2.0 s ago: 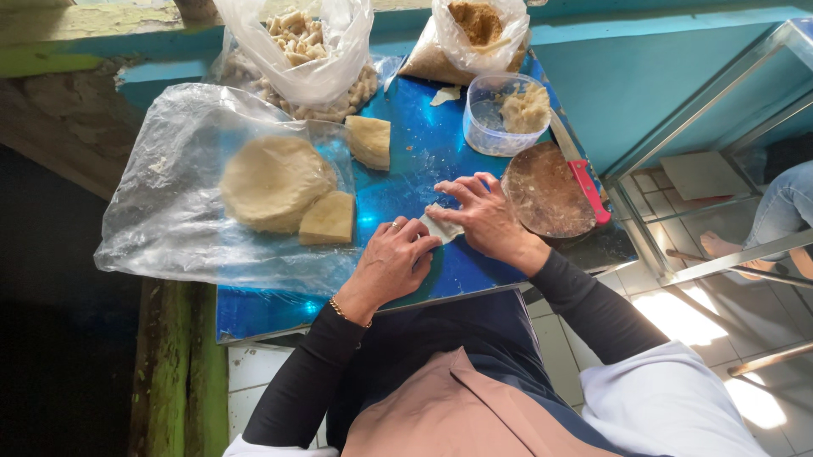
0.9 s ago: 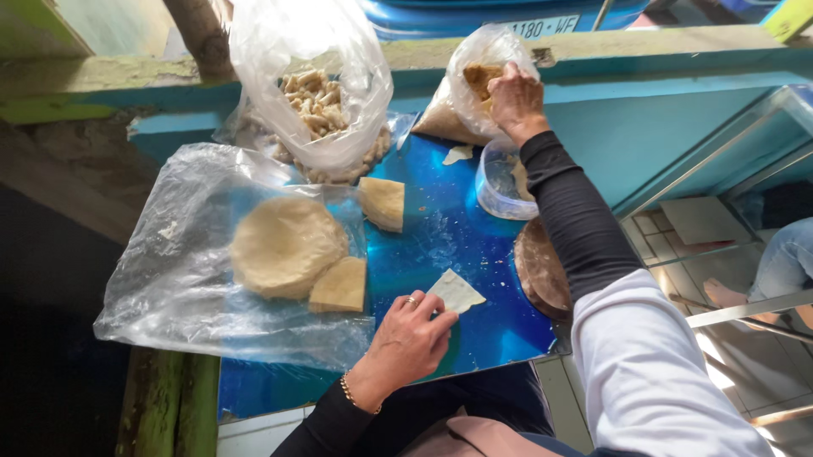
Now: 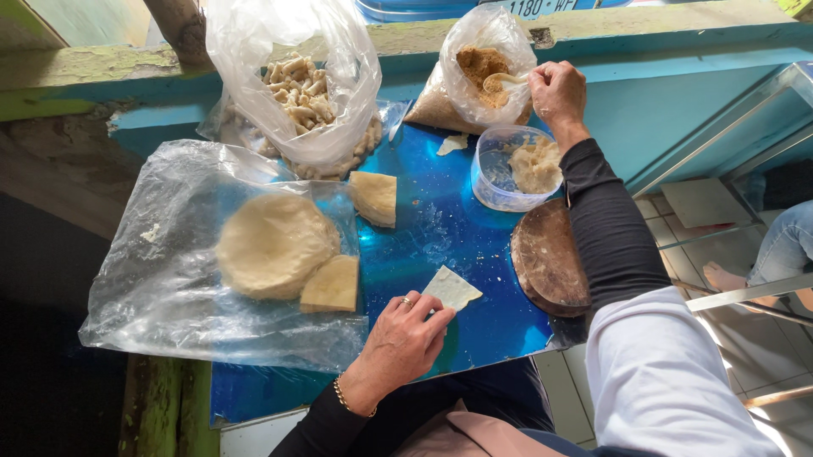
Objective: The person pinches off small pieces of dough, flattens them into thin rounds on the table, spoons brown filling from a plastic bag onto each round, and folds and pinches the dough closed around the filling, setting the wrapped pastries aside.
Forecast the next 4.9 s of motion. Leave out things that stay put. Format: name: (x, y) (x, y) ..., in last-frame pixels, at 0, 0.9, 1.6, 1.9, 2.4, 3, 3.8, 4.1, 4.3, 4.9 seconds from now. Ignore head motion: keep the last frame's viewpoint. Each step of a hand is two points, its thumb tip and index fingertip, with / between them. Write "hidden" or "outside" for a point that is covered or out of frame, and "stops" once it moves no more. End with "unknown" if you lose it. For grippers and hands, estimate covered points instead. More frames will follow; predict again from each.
thin triangular dough wrapper: (451, 289) (451, 289) (451, 289) (451, 289) (451, 289) (449, 288) (447, 289) (446, 286) (446, 280) (438, 274)
small white plastic spoon: (504, 81) (469, 282) (463, 279) (474, 253) (499, 89) (490, 102) stops
left hand: (440, 331)/(449, 314) (439, 314)/(457, 289) (433, 314)/(449, 291) (429, 309)/(435, 289) (424, 311)/(427, 292) (424, 301)/(417, 300) (435, 307)/(434, 295) (442, 310)/(440, 303) (438, 302)/(437, 301) (433, 283)/(434, 282)
right hand: (530, 71)/(532, 73) (489, 272)/(487, 268) (486, 270)/(483, 264) (506, 238)/(501, 238) (515, 66)/(506, 62) (473, 296)/(483, 290) (465, 291)/(470, 271) (459, 311)/(456, 290) (451, 310)/(450, 293) (442, 286)/(445, 276)

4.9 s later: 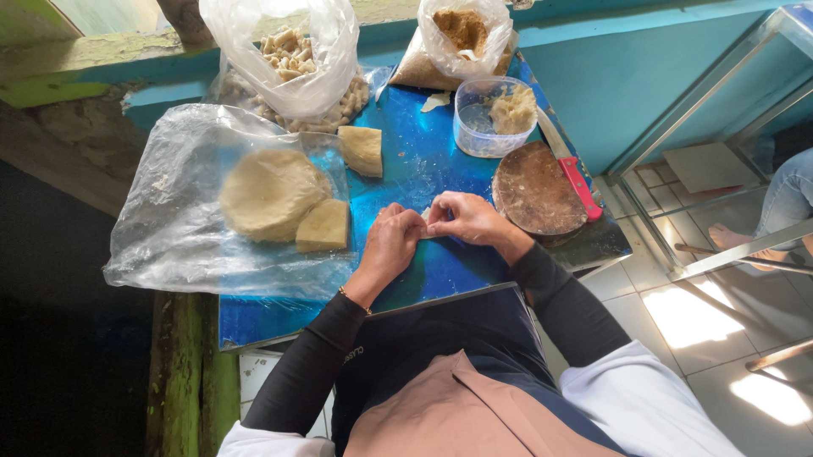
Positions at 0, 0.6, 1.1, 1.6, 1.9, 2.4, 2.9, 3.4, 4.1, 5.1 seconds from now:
thin triangular dough wrapper: hidden hidden hidden hidden hidden hidden hidden hidden (401, 161) (431, 221)
left hand: (421, 228)/(421, 227) (424, 230)/(419, 227) (423, 220)/(418, 217) (423, 212)/(421, 212) (425, 215)/(425, 215) (421, 210)/(424, 207) (401, 194)/(406, 188) (391, 204)/(391, 191) (379, 193)/(378, 162) (396, 247)/(467, 222)
right hand: (430, 231)/(432, 223) (429, 226)/(433, 220) (432, 231)/(435, 224) (432, 224)/(437, 217) (436, 219)/(438, 214) (442, 221)/(433, 207) (453, 101)/(456, 88) (366, 146)/(369, 135) (427, 153)/(423, 154) (686, 210)/(603, 281)

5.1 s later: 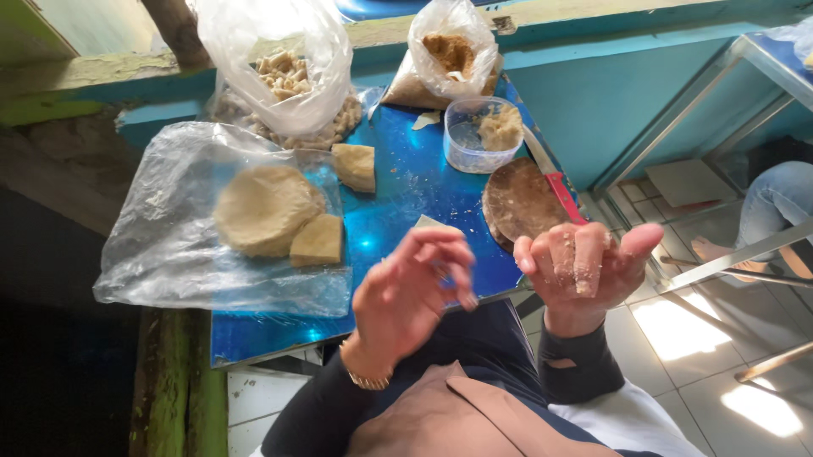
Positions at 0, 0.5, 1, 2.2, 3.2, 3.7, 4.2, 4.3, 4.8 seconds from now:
right hand: (665, 220)/(591, 289) (515, 264)/(484, 323) (525, 248)/(492, 302) (512, 247)/(481, 294) (536, 155)/(520, 124) (530, 142)/(521, 126) (532, 136)/(523, 128) (535, 137)/(522, 129) (529, 131)/(524, 130)

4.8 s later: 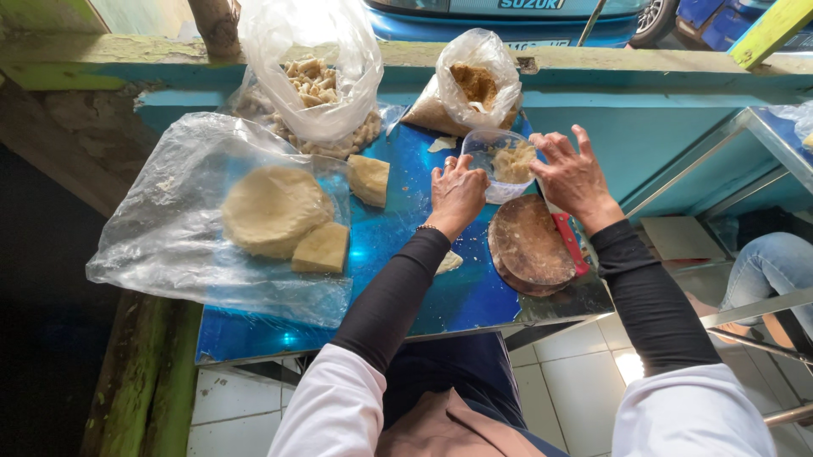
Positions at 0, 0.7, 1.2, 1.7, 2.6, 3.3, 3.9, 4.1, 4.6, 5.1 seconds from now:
left hand: (483, 189)/(484, 185) (485, 186)/(484, 185) (484, 186)/(484, 184) (486, 187)/(484, 186) (485, 187)/(483, 186) (477, 188)/(485, 168) (412, 272)/(420, 264) (412, 271)/(419, 264) (411, 272)/(418, 265) (417, 283)/(420, 276)
right hand: (541, 169)/(536, 168) (548, 167)/(543, 164) (546, 173)/(546, 171) (545, 165)/(542, 161) (544, 173)/(535, 171) (548, 181)/(533, 167) (453, 257)/(428, 241) (461, 245)/(442, 232) (508, 183)/(494, 173) (476, 109)/(483, 100)

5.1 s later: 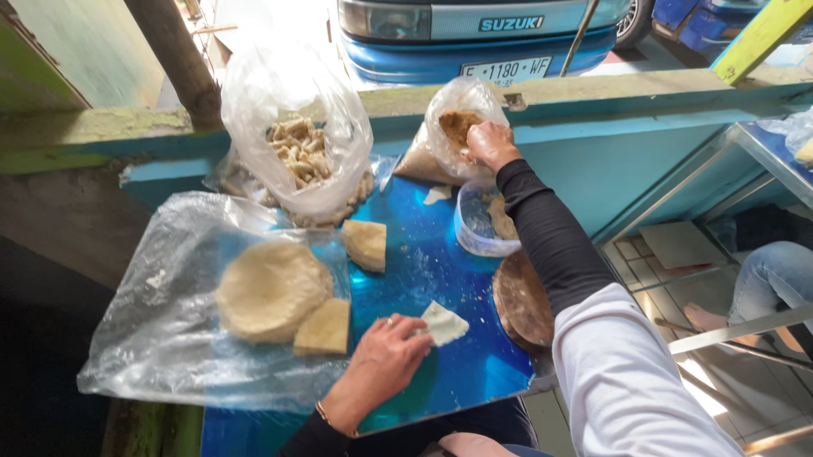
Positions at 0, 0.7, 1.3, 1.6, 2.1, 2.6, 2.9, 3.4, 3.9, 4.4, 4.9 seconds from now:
small white plastic spoon: (474, 149) (478, 138) (455, 293) (450, 317) (449, 312) (490, 177) (475, 150) stops
thin triangular dough wrapper: (443, 325) (443, 325) (443, 325) (443, 325) (443, 325) (443, 325) (443, 325) (440, 323) (438, 323) (437, 320) (434, 310)
left hand: (426, 353)/(428, 346) (422, 352)/(422, 342) (412, 324)/(418, 309) (426, 344)/(439, 324) (430, 344)/(441, 325) (415, 340)/(418, 329) (412, 340)/(417, 333) (420, 331)/(411, 329) (421, 328)/(414, 316) (432, 341)/(430, 333) (427, 317)/(428, 314)
right hand: (467, 152)/(473, 142) (494, 131)/(492, 132) (475, 281)/(471, 278) (466, 309)/(460, 303) (466, 305)/(457, 298) (512, 177)/(506, 178) (485, 129)/(481, 130) (458, 325)/(464, 316) (458, 321)/(464, 303) (449, 346)/(443, 327) (438, 322)/(441, 316)

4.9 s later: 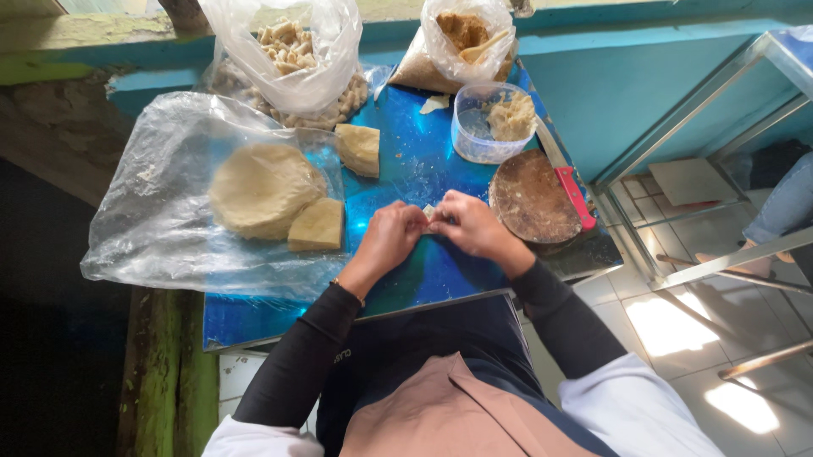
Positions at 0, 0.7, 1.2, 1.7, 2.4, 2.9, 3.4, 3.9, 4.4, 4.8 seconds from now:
thin triangular dough wrapper: (428, 218) (428, 217) (429, 215) (428, 214) (427, 199) (481, 56) hidden hidden hidden hidden
thin triangular dough wrapper: hidden hidden hidden hidden hidden hidden hidden (409, 130) (430, 225) (432, 227)
left hand: (422, 225)/(422, 222) (422, 230)/(419, 227) (423, 214)/(417, 209) (423, 217)/(418, 215) (419, 206)/(417, 203) (421, 196)/(421, 205) (402, 195)/(395, 198) (376, 192)/(373, 160) (410, 234)/(409, 230) (412, 249)/(406, 243)
right hand: (432, 230)/(435, 224) (430, 226)/(435, 221) (431, 229)/(435, 222) (433, 222)/(437, 216) (440, 216)/(428, 193) (454, 82)/(455, 54) (363, 144)/(365, 138) (409, 120)/(410, 123) (457, 237)/(442, 228) (523, 150)/(517, 121)

